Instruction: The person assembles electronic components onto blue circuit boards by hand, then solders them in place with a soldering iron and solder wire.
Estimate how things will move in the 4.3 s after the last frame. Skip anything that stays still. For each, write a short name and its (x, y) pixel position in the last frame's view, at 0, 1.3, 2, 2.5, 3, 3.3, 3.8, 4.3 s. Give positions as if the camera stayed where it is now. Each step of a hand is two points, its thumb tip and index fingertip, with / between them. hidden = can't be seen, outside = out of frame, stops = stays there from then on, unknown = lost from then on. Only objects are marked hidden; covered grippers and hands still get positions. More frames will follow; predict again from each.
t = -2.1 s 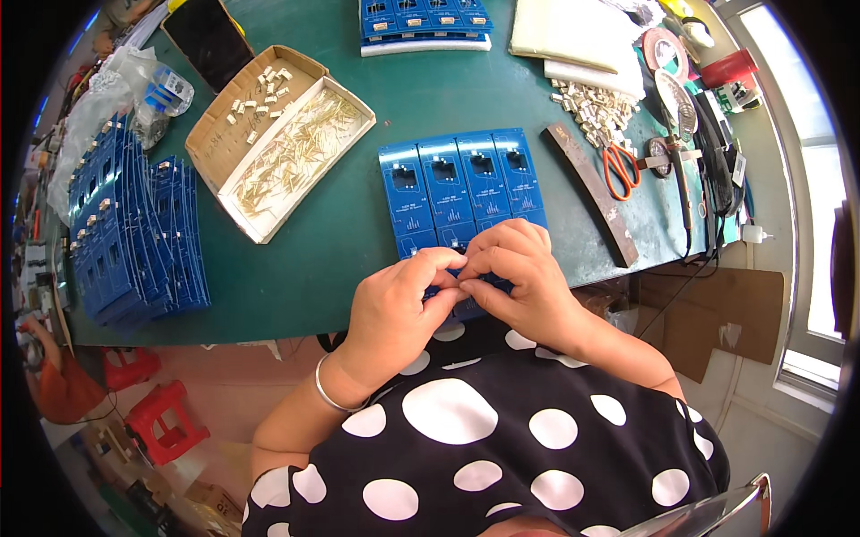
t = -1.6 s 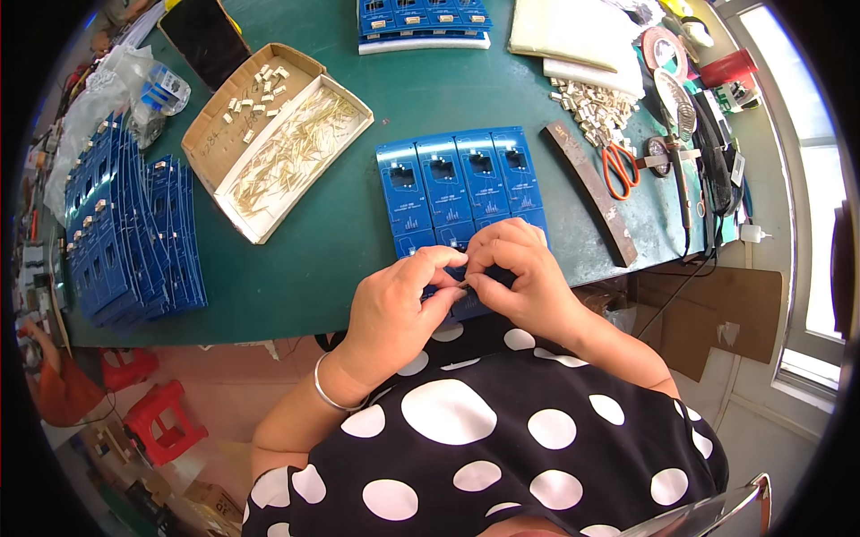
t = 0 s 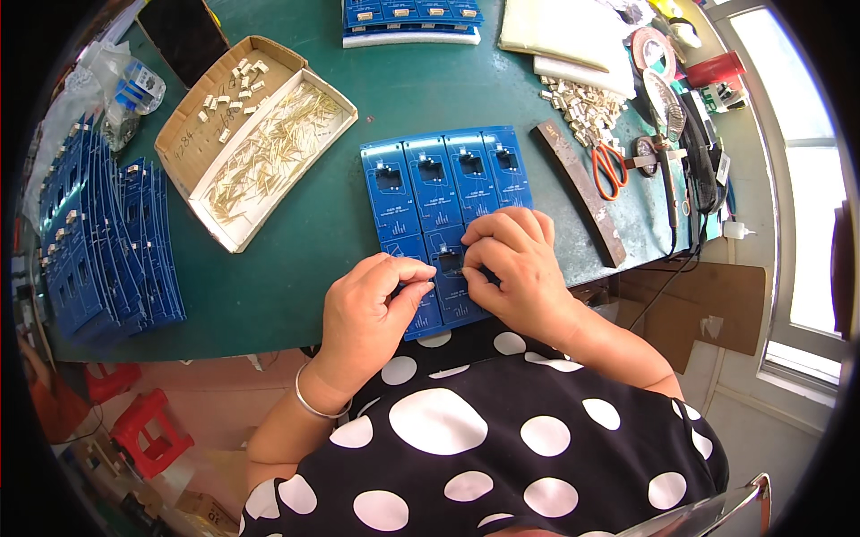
right hand: (475, 271)/(477, 266) (475, 267)/(477, 261) (481, 270)/(480, 265) (478, 276)/(472, 268) (476, 282)/(468, 272) (474, 304)/(470, 267) (465, 320)/(467, 266) (465, 310)/(463, 274)

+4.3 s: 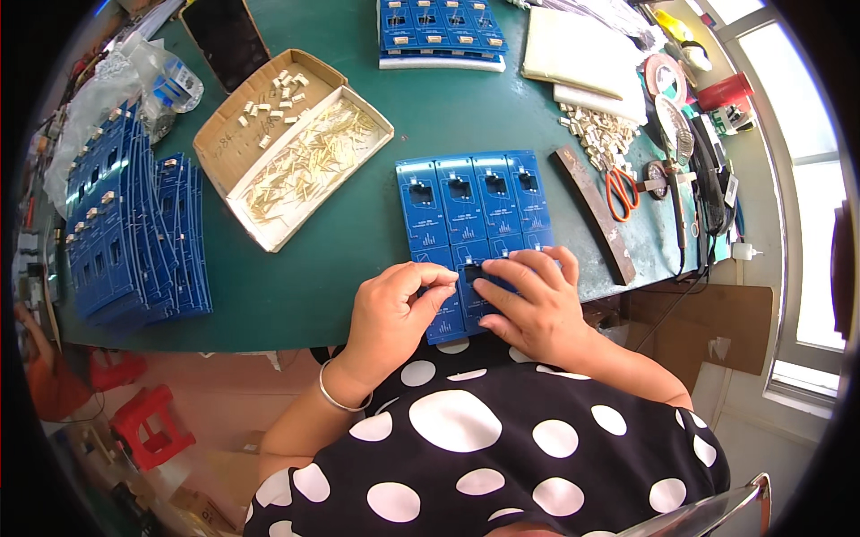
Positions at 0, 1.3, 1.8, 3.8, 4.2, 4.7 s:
gray and red soldering iron: (677, 201) (677, 201) (677, 201) (677, 201) (683, 209) (560, 344)
thin silver solder wire: hidden (360, 320) (363, 328) (398, 275) (406, 295) (423, 294)
thin wire-lead component: (454, 281) (443, 288) stops
left hand: (446, 290)/(448, 276) (358, 265)/(352, 217) (363, 265)/(362, 223) (380, 274)/(386, 267) (383, 296)/(381, 292) (394, 302)/(395, 302)
right hand: (484, 319)/(484, 284) (468, 289)/(471, 286) (461, 290)/(459, 286) (671, 211)/(654, 198) (687, 228)/(680, 222) (557, 370)/(558, 339)

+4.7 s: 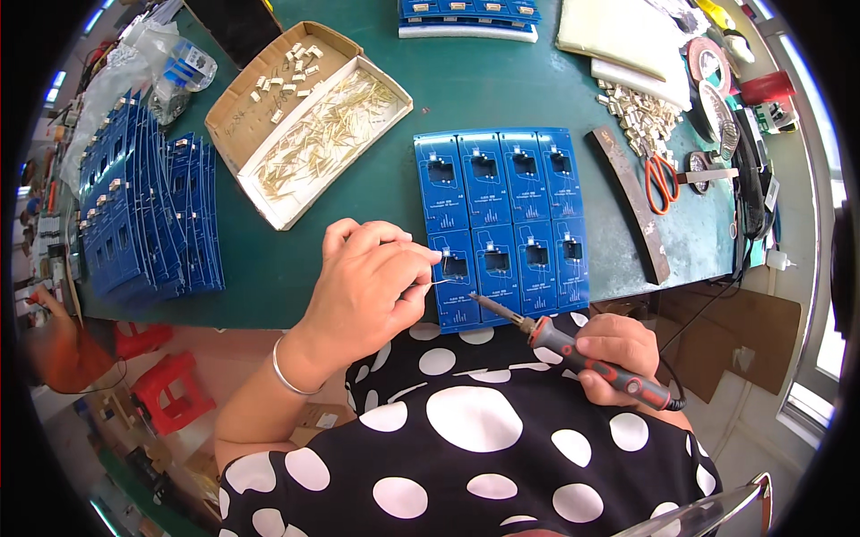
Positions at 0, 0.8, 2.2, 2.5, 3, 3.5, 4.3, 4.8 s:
gray and red soldering iron: (580, 356) (566, 347) (570, 342) (574, 338) (613, 345) (609, 340) (615, 340) (641, 332)
thin silver solder wire: (441, 282) (446, 281) (430, 268) (413, 258) (482, 275) (491, 274) (480, 256) (521, 264)
left hand: (410, 288)/(410, 289) (424, 285)/(430, 277) (406, 272)/(410, 273) (394, 263)/(389, 256) (451, 273)/(457, 270) (465, 273)/(471, 268) (466, 263)/(467, 253) (499, 268)/(499, 263)
right hand: (576, 375)/(581, 343) (557, 365)/(565, 331) (557, 363)/(563, 331) (562, 359)/(567, 328) (593, 363)/(603, 333) (584, 362)/(597, 333) (593, 365)/(602, 332) (613, 356)/(623, 327)

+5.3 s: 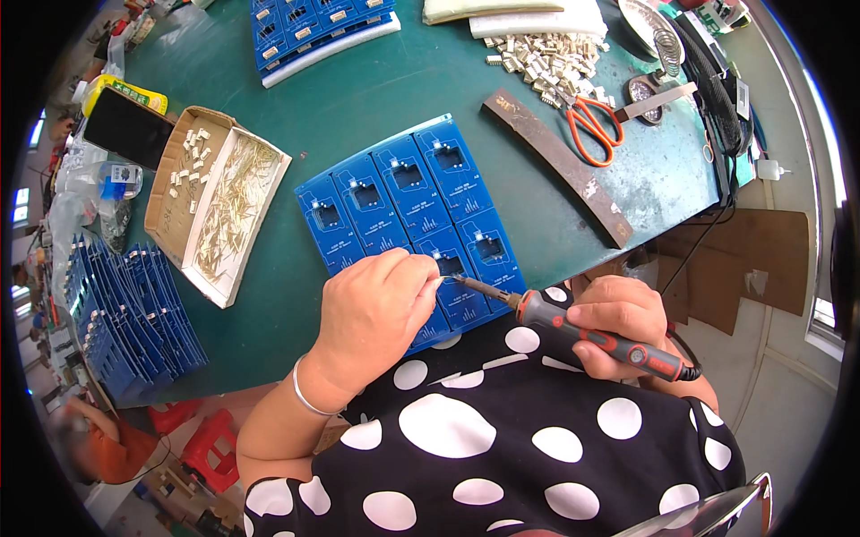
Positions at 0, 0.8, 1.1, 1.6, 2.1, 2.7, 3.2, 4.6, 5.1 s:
gray and red soldering iron: (575, 328) (612, 314) (608, 311) (608, 311) (630, 298) (615, 258) (615, 263) (587, 274) (587, 276)
thin silver solder wire: (447, 278) (467, 259) (480, 256) (481, 264) (456, 238) (468, 244) (474, 245) (433, 261) (445, 261)
left hand: (431, 283)/(425, 279) (446, 269)/(446, 262) (460, 264)/(460, 257) (464, 271)/(462, 266) (435, 249)/(434, 241) (440, 257)/(443, 251) (449, 258)/(453, 252) (410, 276)/(411, 275) (427, 275)/(429, 273)
right hand: (573, 347)/(571, 314) (607, 332)/(610, 299) (601, 329)/(603, 300) (602, 330)/(603, 300) (625, 317)/(626, 285) (613, 282)/(616, 245) (602, 272)/(609, 252) (573, 282)/(570, 256) (574, 286)/(574, 258)

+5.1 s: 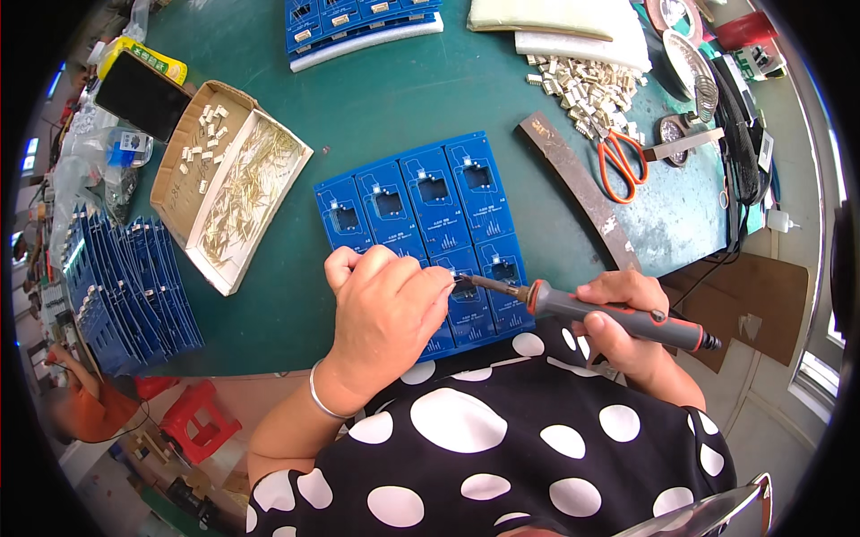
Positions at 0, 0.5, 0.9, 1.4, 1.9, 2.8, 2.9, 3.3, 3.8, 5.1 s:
gray and red soldering iron: (594, 313) (579, 319) (552, 318) (555, 319) (537, 322) (516, 327) (516, 326) (538, 254) (502, 200) (480, 229)
thin silver solder wire: (457, 277) (407, 287) (408, 291) (417, 292) (378, 298) (381, 306) (385, 306) (337, 270) (335, 218) (353, 218)
left hand: (437, 288)/(440, 287) (389, 296)/(393, 297) (389, 306)/(386, 310) (403, 302)/(401, 305) (363, 309)/(358, 311) (368, 317)/(363, 322) (373, 316)/(368, 319) (328, 287)/(317, 279) (324, 241)/(317, 235) (343, 233)/(337, 230)
right hand: (581, 322)/(584, 293) (570, 332)/(572, 301) (539, 328)/(545, 297) (541, 331)/(549, 297) (527, 339)/(533, 303) (503, 336)/(507, 308) (502, 335)/(507, 307) (554, 303)/(554, 235) (478, 210)/(489, 178) (451, 251)/(444, 214)

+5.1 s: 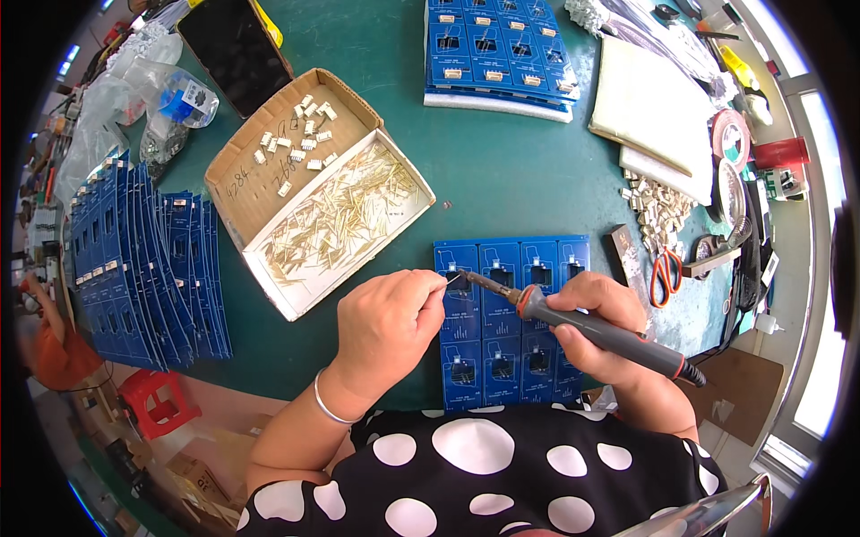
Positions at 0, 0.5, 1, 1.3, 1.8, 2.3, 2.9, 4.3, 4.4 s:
gray and red soldering iron: (580, 324) (615, 325) (611, 319) (611, 322) (644, 324) (638, 321) (658, 324) (641, 328) (640, 327)
thin silver solder wire: (453, 278) (468, 276) (487, 270) (493, 277) (515, 273) (524, 268) (534, 272) (524, 271) (523, 270)
left hand: (436, 288)/(437, 285) (450, 288)/(448, 284) (466, 281)/(467, 280) (472, 285)/(475, 284) (496, 282)/(495, 284) (502, 274)/(505, 275) (513, 278)/(516, 278) (504, 277)/(499, 280) (506, 278)/(501, 282)
right hand: (551, 335)/(554, 304) (590, 337)/(594, 306) (584, 332)/(587, 300) (585, 336)/(588, 304) (622, 333)/(623, 304) (614, 331)/(616, 301) (636, 338)/(639, 308) (615, 339)/(621, 311) (616, 336)/(622, 309)

